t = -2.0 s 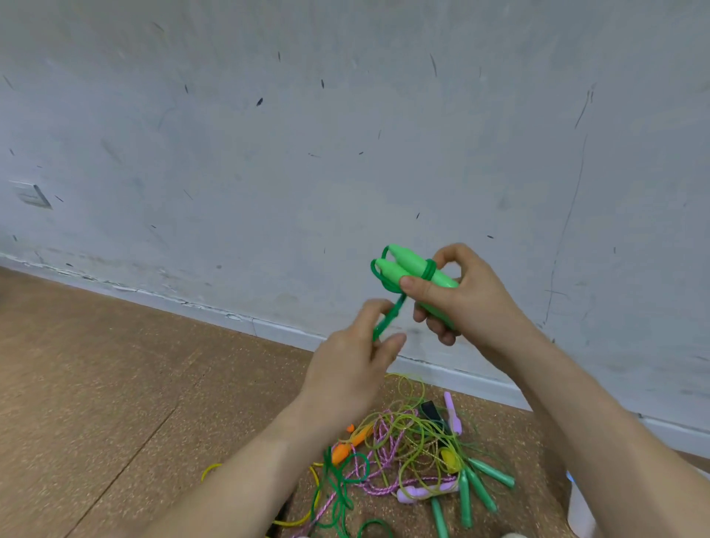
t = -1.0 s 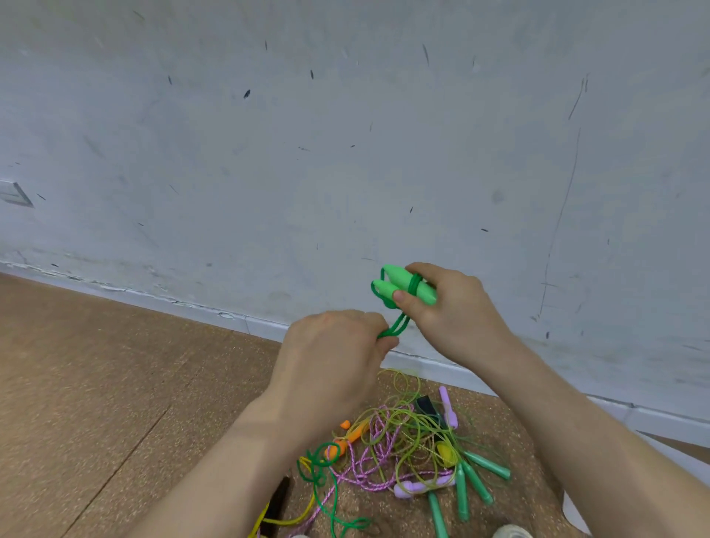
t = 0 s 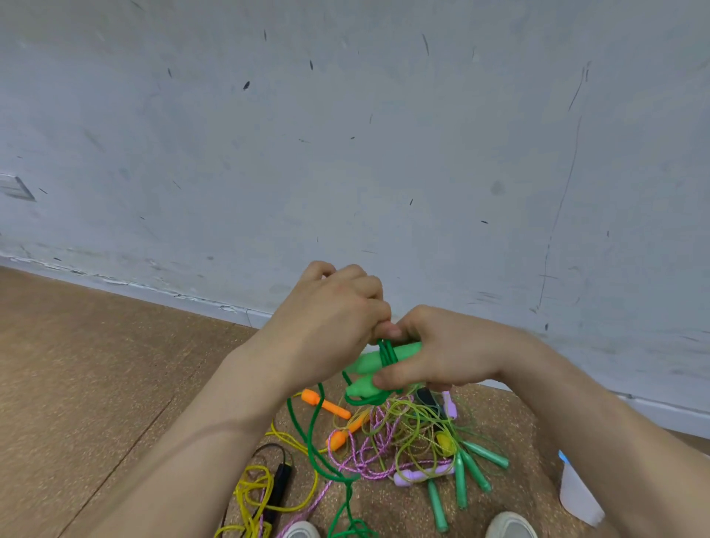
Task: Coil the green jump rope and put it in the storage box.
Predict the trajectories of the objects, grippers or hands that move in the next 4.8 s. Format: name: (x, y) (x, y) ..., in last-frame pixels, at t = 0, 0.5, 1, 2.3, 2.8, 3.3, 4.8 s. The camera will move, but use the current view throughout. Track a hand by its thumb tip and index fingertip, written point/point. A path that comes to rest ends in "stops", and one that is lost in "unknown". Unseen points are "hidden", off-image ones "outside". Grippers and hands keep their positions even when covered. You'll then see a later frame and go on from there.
green jump rope: (383, 366) (375, 373) (379, 357) (400, 285) (415, 275) (397, 300) (395, 389)
left hand: (388, 317)/(374, 331) (397, 363)/(393, 350) (411, 339)/(401, 339) (391, 300)/(402, 313) (399, 310)/(414, 331) (401, 321)/(414, 341) (401, 351)/(380, 347)
right hand: (372, 383)/(398, 378) (375, 395)/(403, 375) (368, 376)/(384, 350) (427, 243)/(429, 272) (458, 227)/(460, 268) (415, 253)/(425, 277) (373, 295)/(396, 350)

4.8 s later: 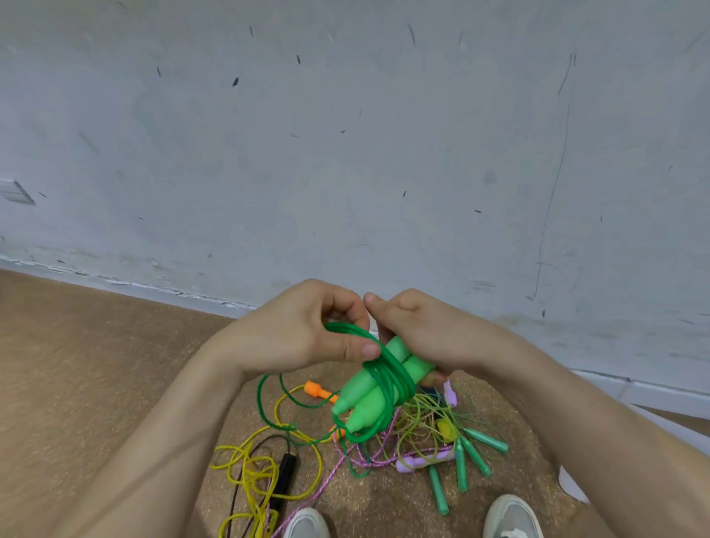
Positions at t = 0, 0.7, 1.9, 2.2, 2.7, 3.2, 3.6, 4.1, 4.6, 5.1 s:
green jump rope: (383, 379) (368, 324) (385, 315) (372, 349) (365, 334) (353, 306) (370, 278) (377, 280) (366, 326) (372, 333)
left hand: (387, 342)/(366, 339) (362, 328)/(365, 314) (387, 334)/(386, 313) (373, 304)/(347, 318) (367, 283)/(370, 301) (358, 266)/(373, 292) (376, 300)/(381, 308) (378, 298)/(375, 298) (363, 300)/(361, 304) (353, 289)/(361, 301)
right hand: (361, 288)/(385, 342) (375, 246)/(387, 292) (387, 258)/(402, 276) (370, 279)/(388, 307) (357, 258)/(373, 295) (368, 269)/(354, 274) (390, 267)/(387, 256) (380, 272)/(381, 255) (373, 291)/(354, 272) (375, 293)/(354, 282)

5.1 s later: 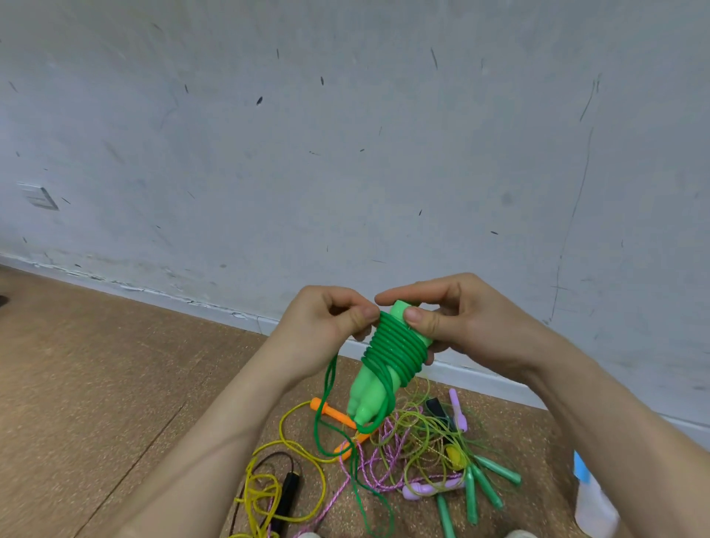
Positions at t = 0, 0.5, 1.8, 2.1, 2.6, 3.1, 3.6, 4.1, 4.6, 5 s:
green jump rope: (390, 355) (393, 296) (373, 340) (366, 356) (382, 313) (400, 287) (399, 300) (396, 335) (417, 341) (424, 321)
left hand: (371, 309)/(379, 322) (413, 340)/(417, 338) (373, 327)/(369, 322) (368, 329)/(363, 325) (368, 305)/(383, 323) (393, 337)/(398, 295) (370, 334)/(372, 329) (384, 359)/(388, 323) (408, 345)/(400, 337) (418, 332)/(413, 355)
right hand: (395, 315)/(374, 302) (412, 277)/(413, 271) (378, 304)/(362, 300) (373, 319)/(360, 311) (409, 283)/(389, 267) (432, 274)/(416, 265) (423, 276)/(405, 267) (408, 299)/(385, 299) (398, 284)/(393, 316) (417, 248)/(407, 280)

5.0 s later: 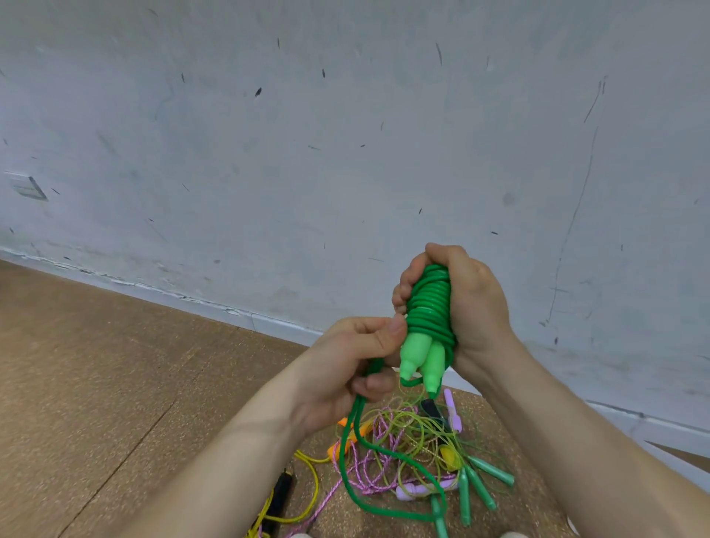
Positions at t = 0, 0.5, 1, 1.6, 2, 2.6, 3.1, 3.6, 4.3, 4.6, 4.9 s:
green jump rope: (428, 322) (395, 317) (415, 333) (410, 327) (426, 293) (393, 287) (397, 301) (396, 328) (400, 328) (395, 337) (382, 351)
left hand: (423, 333)/(416, 357) (411, 350)/(390, 284) (391, 344)/(388, 325) (393, 317)/(384, 320) (416, 317)/(423, 293) (366, 291)/(368, 304) (361, 351)/(370, 345) (372, 316)/(377, 304) (367, 323)/(348, 349) (366, 373)/(371, 365) (345, 317)/(362, 316)
right hand: (421, 246)/(410, 279) (394, 270)/(379, 274) (408, 267)/(412, 299) (401, 266)/(401, 291) (439, 264)/(434, 272) (376, 292)/(374, 289) (381, 312)/(383, 278) (374, 351)/(371, 317) (385, 340)/(392, 313) (375, 350)/(381, 318) (367, 377)/(359, 339)

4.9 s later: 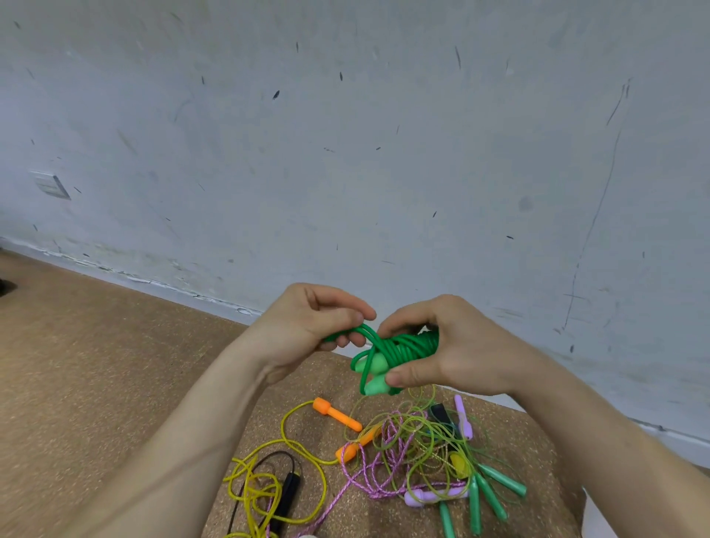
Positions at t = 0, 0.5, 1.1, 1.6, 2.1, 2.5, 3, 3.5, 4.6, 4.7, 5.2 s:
green jump rope: (397, 354) (431, 330) (423, 357) (435, 361) (440, 363) (443, 367) (437, 342) (430, 341) (349, 378) (351, 374) (353, 368)
left hand: (360, 319)/(377, 318) (387, 302)/(389, 285) (374, 343)/(370, 338) (396, 330)/(398, 330) (408, 354)/(409, 341) (404, 363)/(407, 352) (393, 326)/(385, 310) (342, 305)/(365, 311) (340, 281)/(349, 277) (354, 297)/(353, 286) (409, 333)/(411, 320)
right hand: (382, 379)/(374, 341) (422, 319)/(397, 288) (402, 362)/(393, 343) (399, 348)/(409, 351) (410, 354)/(416, 354) (408, 357)/(412, 353) (408, 332)/(405, 324) (412, 346)/(405, 315) (366, 376)/(352, 318) (361, 354)/(347, 296) (386, 271)/(381, 278)

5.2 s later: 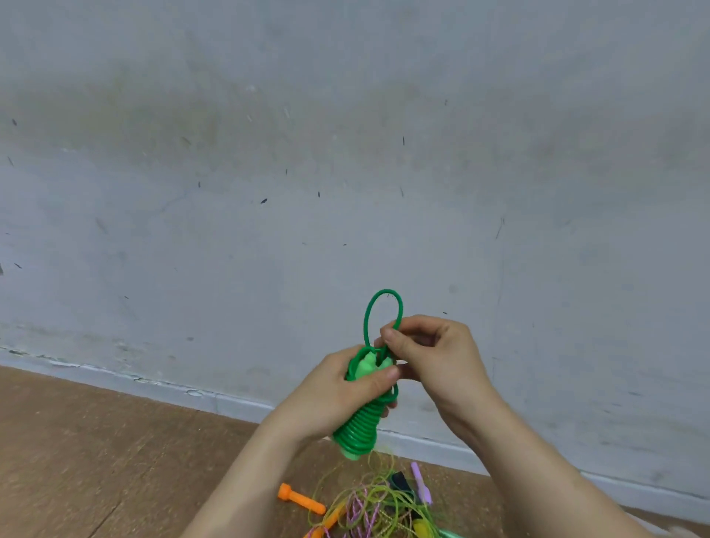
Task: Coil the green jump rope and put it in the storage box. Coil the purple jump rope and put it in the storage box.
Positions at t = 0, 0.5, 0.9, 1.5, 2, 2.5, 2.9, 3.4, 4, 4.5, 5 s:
green jump rope: (365, 402) (486, 422) (618, 459) outside outside outside outside hidden hidden hidden hidden
tangle of purple and lime jump ropes: (377, 507) (377, 507) (377, 507) (377, 507) (377, 507) (377, 507) (377, 507) (401, 525) (322, 441) (325, 389) (333, 413)
left hand: (403, 371)/(398, 367) (514, 446)/(490, 397) (636, 492)/(617, 441) outside outside (544, 494)/(555, 500) outside (400, 515)/(389, 523) (334, 389)/(328, 380) (301, 376)/(297, 375) (256, 368)/(276, 368)
right hand: (383, 334)/(380, 338) (530, 368)/(529, 334) (618, 467)/(594, 432) outside outside (567, 487)/(562, 482) outside/(423, 526) (428, 532)/(425, 515) (343, 390)/(345, 399) (381, 301)/(387, 301) (394, 317)/(402, 322)

